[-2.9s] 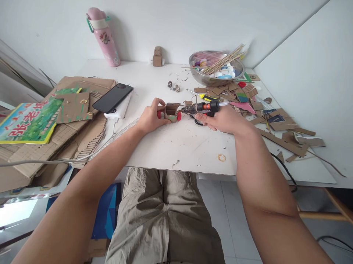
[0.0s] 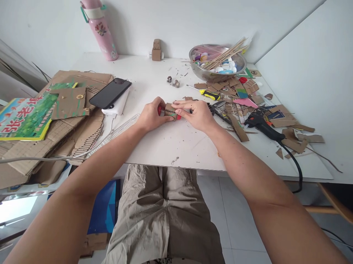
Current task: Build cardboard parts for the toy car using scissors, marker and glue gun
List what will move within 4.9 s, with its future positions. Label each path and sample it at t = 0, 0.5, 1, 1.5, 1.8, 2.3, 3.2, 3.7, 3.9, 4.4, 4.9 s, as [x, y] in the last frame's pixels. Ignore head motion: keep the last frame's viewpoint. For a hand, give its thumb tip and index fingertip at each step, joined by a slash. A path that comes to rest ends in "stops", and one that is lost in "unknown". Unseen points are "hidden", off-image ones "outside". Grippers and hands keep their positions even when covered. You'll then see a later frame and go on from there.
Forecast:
left hand: [170, 120]/[161, 109] [172, 119]/[162, 109] [172, 119]/[161, 109] [169, 117]/[163, 107] [165, 115]/[165, 113] [166, 114]/[167, 115] [166, 117]/[164, 116] [165, 115]/[164, 116] [164, 116]/[166, 115] stops
right hand: [170, 111]/[166, 107] [170, 112]/[165, 109] [168, 113]/[162, 114] [169, 116]/[165, 115] [168, 117]/[163, 115] [168, 116]/[163, 115] [188, 96]/[191, 107] [174, 115]/[172, 118] [174, 114]/[172, 119] [174, 115]/[171, 118] [171, 116]/[170, 118]

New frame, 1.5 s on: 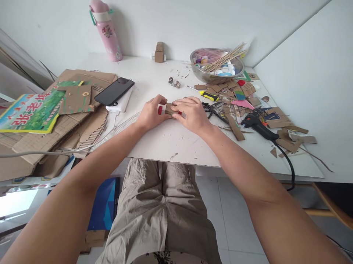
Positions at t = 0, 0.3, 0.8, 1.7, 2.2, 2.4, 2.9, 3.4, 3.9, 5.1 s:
left hand: [169, 116]/[164, 106] [166, 114]/[166, 112] stops
right hand: [169, 115]/[165, 114] [169, 116]/[164, 114] [169, 115]/[163, 114] [188, 96]/[190, 107] [174, 114]/[172, 117] [174, 113]/[173, 118] [174, 114]/[171, 117] [171, 115]/[170, 117] [173, 116]/[168, 114] [171, 113]/[168, 118]

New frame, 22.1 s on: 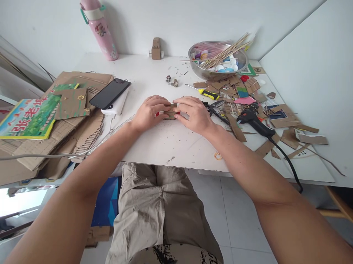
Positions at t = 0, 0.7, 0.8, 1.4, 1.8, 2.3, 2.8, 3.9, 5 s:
cardboard toy car with red wheels: [170, 111] [168, 111] [168, 112] [169, 112] [170, 112] [167, 113] [168, 114] [164, 109] [161, 108]
left hand: [167, 114]/[168, 114] [166, 114]/[166, 113] [166, 114]/[166, 113] [166, 115]/[167, 112] [165, 114]/[166, 112] [169, 109]/[165, 113] [167, 114]/[162, 105] [167, 117]/[164, 108] [164, 115]/[161, 110]
right hand: [172, 115]/[169, 116] [173, 114]/[168, 115] [173, 114]/[168, 115] [174, 115]/[169, 113] [175, 114]/[169, 114] [170, 111]/[167, 113] [171, 114]/[170, 104] [168, 117]/[157, 102] [156, 119]/[153, 99]

